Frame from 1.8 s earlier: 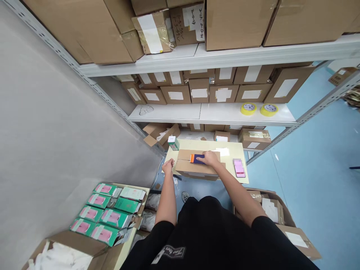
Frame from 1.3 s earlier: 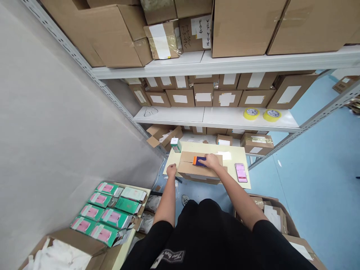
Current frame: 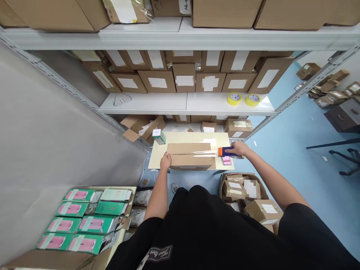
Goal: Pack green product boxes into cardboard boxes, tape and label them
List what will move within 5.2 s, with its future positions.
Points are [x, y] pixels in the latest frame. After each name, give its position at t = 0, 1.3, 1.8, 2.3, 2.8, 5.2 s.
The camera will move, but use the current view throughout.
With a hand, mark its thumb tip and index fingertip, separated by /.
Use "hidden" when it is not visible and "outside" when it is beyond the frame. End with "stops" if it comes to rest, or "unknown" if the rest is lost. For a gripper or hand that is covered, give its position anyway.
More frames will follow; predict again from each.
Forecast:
long brown cardboard box: [190, 156] [180, 156] [179, 156] [179, 155] [177, 157] [178, 148]
orange and blue tape dispenser: [227, 151] [214, 158] [214, 161] stops
left hand: [169, 152]/[169, 152] [158, 154]/[158, 155] [160, 154]/[159, 155] [164, 154]/[160, 154] [164, 154]/[159, 154] [162, 156]/[155, 146]
right hand: [225, 151]/[232, 151] [218, 162]/[216, 160] [195, 155]/[200, 148] [196, 155]/[200, 148] [194, 155]/[198, 150] [200, 159]/[207, 152]

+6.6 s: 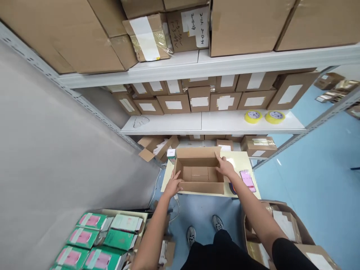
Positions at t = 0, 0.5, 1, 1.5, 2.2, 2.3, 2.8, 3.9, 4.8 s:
long brown cardboard box: [199, 172] [199, 185] outside outside outside outside outside outside [194, 180]
bunch of white packing scraps: hidden hidden hidden hidden outside outside outside outside [193, 181]
left hand: [181, 191]/[184, 183] [180, 210]/[183, 209] outside outside outside outside outside outside [181, 197]/[183, 194]
right hand: [218, 168]/[216, 154] [209, 168]/[206, 162] [167, 220]/[170, 218] outside outside outside outside outside [207, 173]/[205, 164]

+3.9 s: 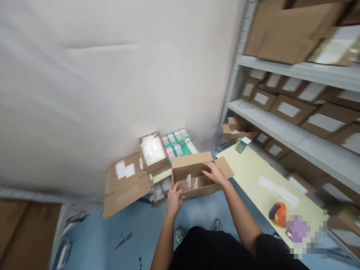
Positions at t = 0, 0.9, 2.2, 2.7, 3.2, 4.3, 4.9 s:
long brown cardboard box: [197, 178] [264, 158] [253, 147] [253, 147] [253, 147] [257, 158] [263, 165]
green product box: [243, 145] [243, 145] [239, 139] [242, 125] [265, 145] [246, 164] [248, 168]
bunch of white packing scraps: [191, 181] [250, 163] hidden [245, 160] [245, 160] [253, 162] hidden
left hand: [181, 197]/[183, 195] [232, 162]/[236, 162] [237, 138]/[242, 133] [239, 123]/[246, 117] [254, 134]/[259, 131] [239, 166]/[241, 164] [235, 165]/[234, 164]
right hand: [203, 171]/[201, 163] [274, 166]/[278, 161] [248, 131]/[245, 133] [254, 129]/[253, 129] unknown

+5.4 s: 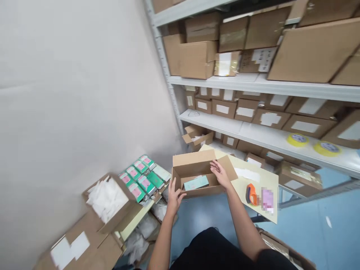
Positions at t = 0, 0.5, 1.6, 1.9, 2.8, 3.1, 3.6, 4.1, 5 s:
long brown cardboard box: [198, 176] [126, 236] [115, 233] [114, 233] [97, 254] [132, 229] [210, 191] [219, 171] [212, 157]
green product box: [196, 183] [138, 239] [118, 241] [117, 244] [113, 255] [139, 234] [206, 196] [213, 177] [212, 161]
bunch of white packing scraps: hidden hidden [109, 206] [108, 202] [123, 251] [148, 235] [219, 200] [216, 185] [212, 166]
left hand: [183, 193]/[183, 194] [125, 265]/[128, 266] outside outside outside [128, 257]/[130, 257] [195, 206]/[194, 207] [203, 179]/[203, 180] [196, 157]/[193, 149]
right hand: [210, 168]/[211, 160] [125, 211]/[126, 199] [104, 213]/[104, 209] [104, 207]/[101, 205] [115, 237]/[116, 222] [146, 216]/[145, 203] [227, 188]/[229, 175] [241, 177]/[247, 168] [240, 175]/[254, 175]

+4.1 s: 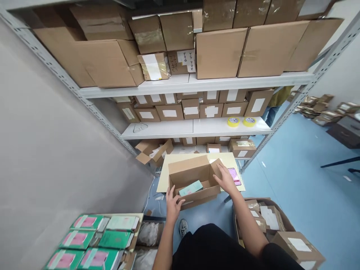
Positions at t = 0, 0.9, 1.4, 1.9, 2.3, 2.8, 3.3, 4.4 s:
long brown cardboard box: [193, 182] [185, 171] [185, 169] [184, 167] [186, 168] stops
green product box: [191, 189] [183, 172] [183, 172] [183, 172] hidden hidden hidden hidden
bunch of white packing scraps: [196, 196] [185, 177] [185, 177] hidden hidden hidden hidden hidden
left hand: [182, 198]/[182, 199] [165, 178]/[157, 170] [169, 190]/[173, 175] [169, 174]/[170, 172] [173, 166]/[168, 156] [170, 159]/[171, 160] [176, 161]/[169, 158] [177, 161]/[169, 160]
right hand: [214, 175]/[215, 164] [212, 173]/[222, 166] [197, 177]/[203, 168] [201, 177]/[204, 171] [205, 176]/[212, 175] [206, 176]/[213, 173] [206, 175]/[214, 168] [219, 174]/[221, 171]

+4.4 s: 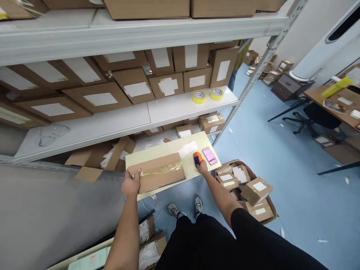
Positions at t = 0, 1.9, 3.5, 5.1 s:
long brown cardboard box: [157, 173] [146, 184] [146, 184] [100, 199]
orange and blue tape dispenser: [198, 159] [157, 174] [163, 170] [124, 176]
left hand: [140, 169]/[129, 170] [146, 166]/[148, 168] [127, 182]/[130, 181] [90, 185]/[96, 181]
right hand: [195, 163]/[197, 159] [155, 179]/[160, 177] [158, 172]/[170, 168] [117, 176]/[136, 173]

